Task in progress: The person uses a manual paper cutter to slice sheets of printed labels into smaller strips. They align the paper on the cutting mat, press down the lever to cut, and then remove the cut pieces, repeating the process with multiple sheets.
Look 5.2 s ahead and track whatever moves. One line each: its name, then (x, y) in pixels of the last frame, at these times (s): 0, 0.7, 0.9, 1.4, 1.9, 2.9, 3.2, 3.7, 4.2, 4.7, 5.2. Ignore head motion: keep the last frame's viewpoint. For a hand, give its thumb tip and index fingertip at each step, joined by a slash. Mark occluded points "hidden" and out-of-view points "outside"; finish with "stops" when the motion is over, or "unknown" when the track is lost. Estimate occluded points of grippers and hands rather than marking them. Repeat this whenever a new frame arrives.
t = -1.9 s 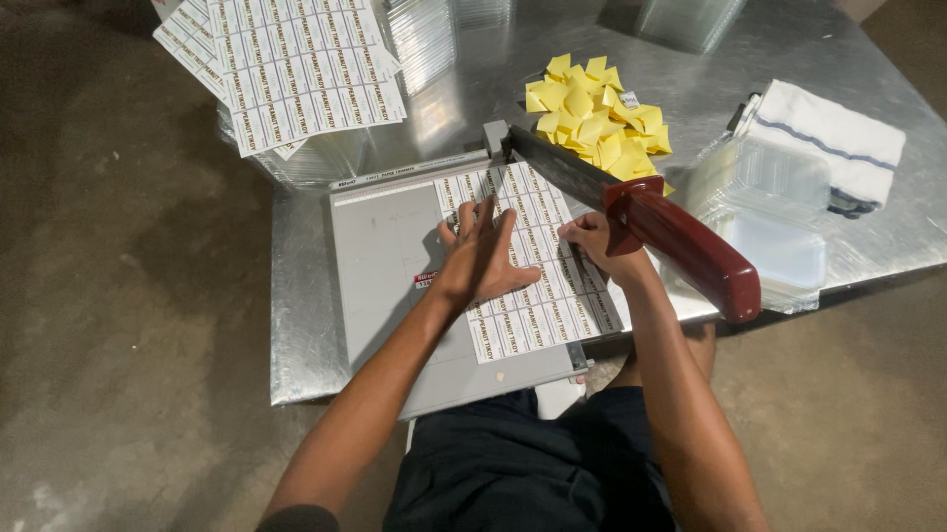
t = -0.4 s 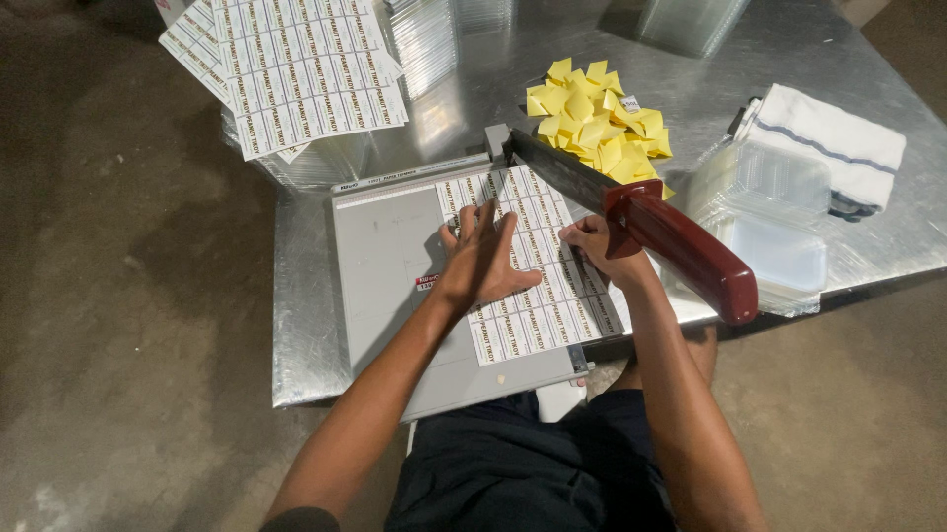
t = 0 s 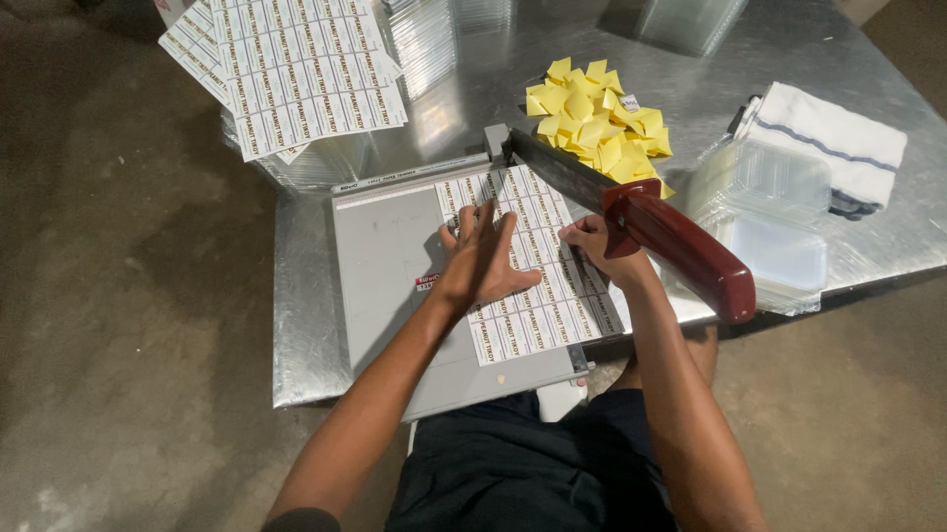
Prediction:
right hand: (562, 231)/(567, 238) (559, 230)/(566, 242) (558, 229)/(564, 241) (558, 227)/(564, 241) (558, 226)/(562, 240) (558, 227)/(563, 242) (558, 227)/(562, 241) (559, 226)/(564, 244) (558, 226)/(564, 242) (558, 226)/(562, 240) (580, 206)/(584, 204)

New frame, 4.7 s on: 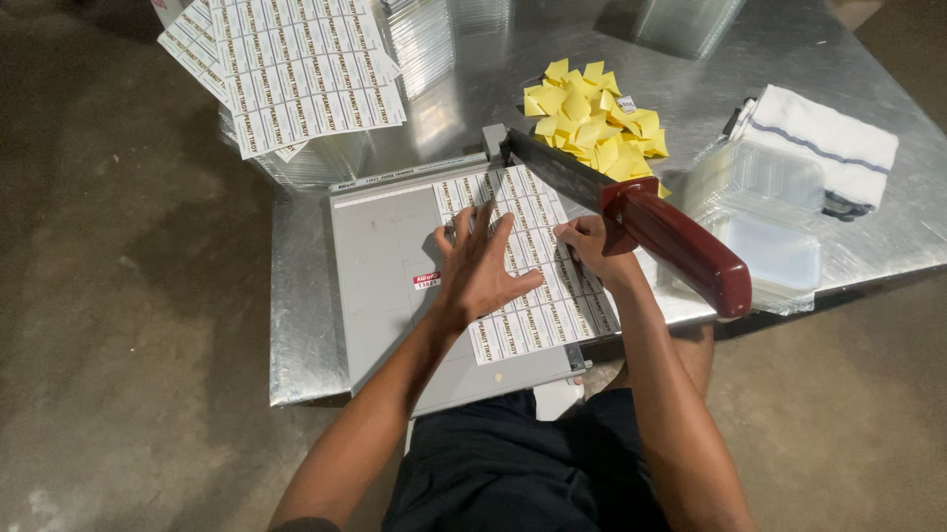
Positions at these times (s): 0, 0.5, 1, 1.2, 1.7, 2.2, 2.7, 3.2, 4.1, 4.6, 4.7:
printed label sheet: (521, 265) (523, 263) (521, 265) (520, 265) (516, 267) (508, 267) (501, 265) stops
paper cutter blade arm with red handle: (627, 213) (627, 213) (613, 268) (599, 292) (586, 309) (580, 303) (576, 304) (573, 302) (572, 304) (574, 304) (580, 303)
right hand: (556, 227)/(560, 241) (578, 208)/(582, 205) (685, 316)/(660, 277) (653, 370)/(652, 333) (622, 398)/(635, 361) (611, 408)/(627, 382) (609, 415)/(623, 390) (606, 417)/(621, 393) (601, 420)/(615, 398) (621, 419)/(627, 392) (633, 411)/(634, 387)

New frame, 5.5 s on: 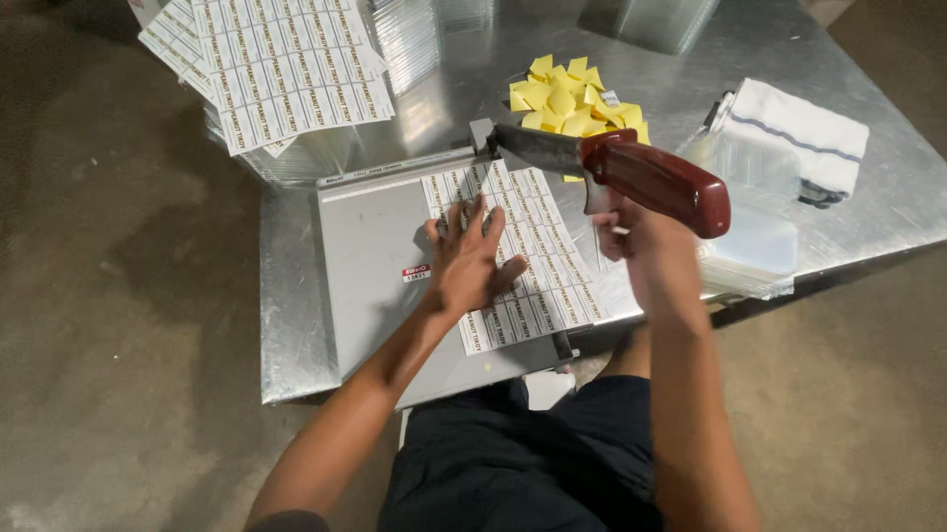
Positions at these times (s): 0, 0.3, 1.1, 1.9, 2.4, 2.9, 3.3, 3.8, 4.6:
printed label sheet: (487, 257) (486, 258) (501, 256) stops
left hand: (522, 262)/(498, 211) (517, 262)/(496, 212) (533, 258)/(513, 209) (536, 257)/(511, 205) (537, 304)/(502, 207) stops
right hand: (629, 185)/(602, 189) (539, 219)/(542, 225) (536, 217)/(539, 235) stops

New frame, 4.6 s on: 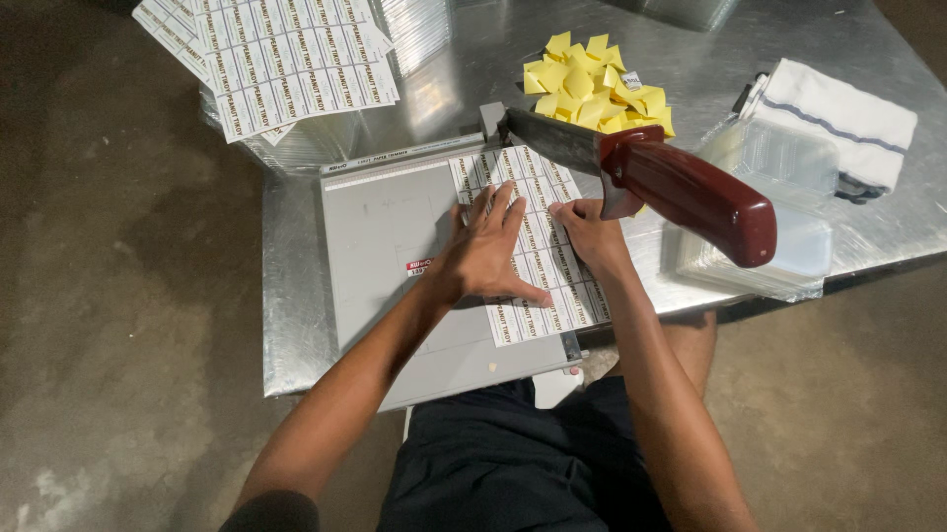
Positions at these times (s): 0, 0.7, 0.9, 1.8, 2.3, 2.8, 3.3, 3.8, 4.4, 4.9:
paper cutter blade arm with red handle: (630, 164) (630, 164) (630, 164) (630, 164) (630, 164) (627, 168) (604, 274) (588, 287) (576, 291) (573, 288)
right hand: (555, 204)/(554, 222) (554, 206)/(554, 223) (555, 206)/(554, 224) (554, 205)/(554, 223) (555, 206)/(555, 223) (822, 200)/(752, 127) (650, 346)/(647, 297) (626, 382)/(631, 324) (601, 391)/(612, 352) (596, 395)/(607, 364)

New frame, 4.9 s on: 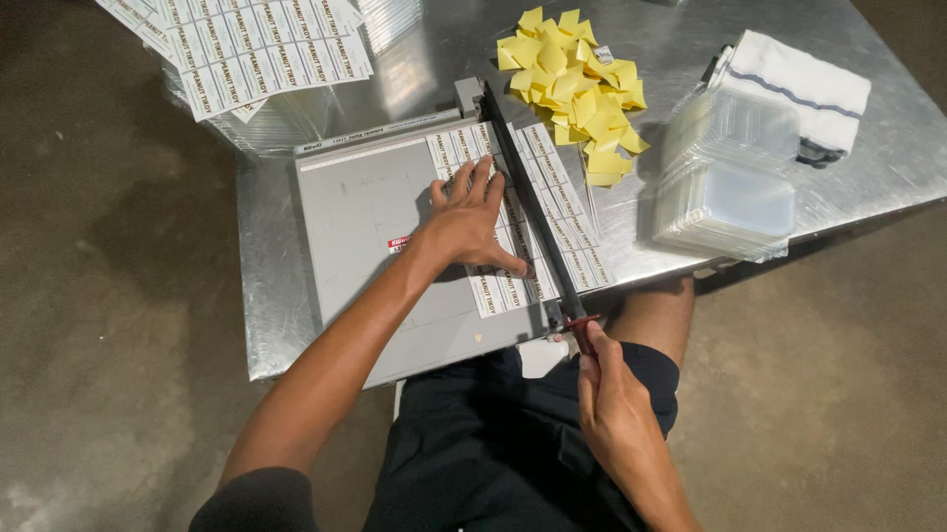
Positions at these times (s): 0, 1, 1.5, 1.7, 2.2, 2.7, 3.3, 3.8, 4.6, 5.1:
printed label sheet: (482, 220) (479, 220) (481, 219) (481, 219) (485, 221) (484, 219) (485, 221) (488, 220) (509, 217) (511, 218)
paper cutter blade arm with red handle: (556, 259) (555, 257) (592, 185) (596, 117) (605, 141) stops
left hand: (522, 282)/(494, 179) (524, 283)/(493, 178) (526, 280)/(492, 172) (525, 279)/(492, 172) (527, 280)/(496, 173) (530, 275)/(491, 168) (502, 271)/(486, 187) (500, 274)/(491, 181) (522, 270)/(508, 177) (524, 269)/(509, 176)
right hand: (583, 359)/(592, 329) (591, 358)/(597, 327) (728, 224)/(661, 169) (786, 130)/(706, 84) (531, 203)/(537, 211) (521, 202)/(529, 209) (521, 202)/(529, 212) (523, 202)/(531, 212) (539, 203)/(547, 214) (541, 203)/(550, 215)

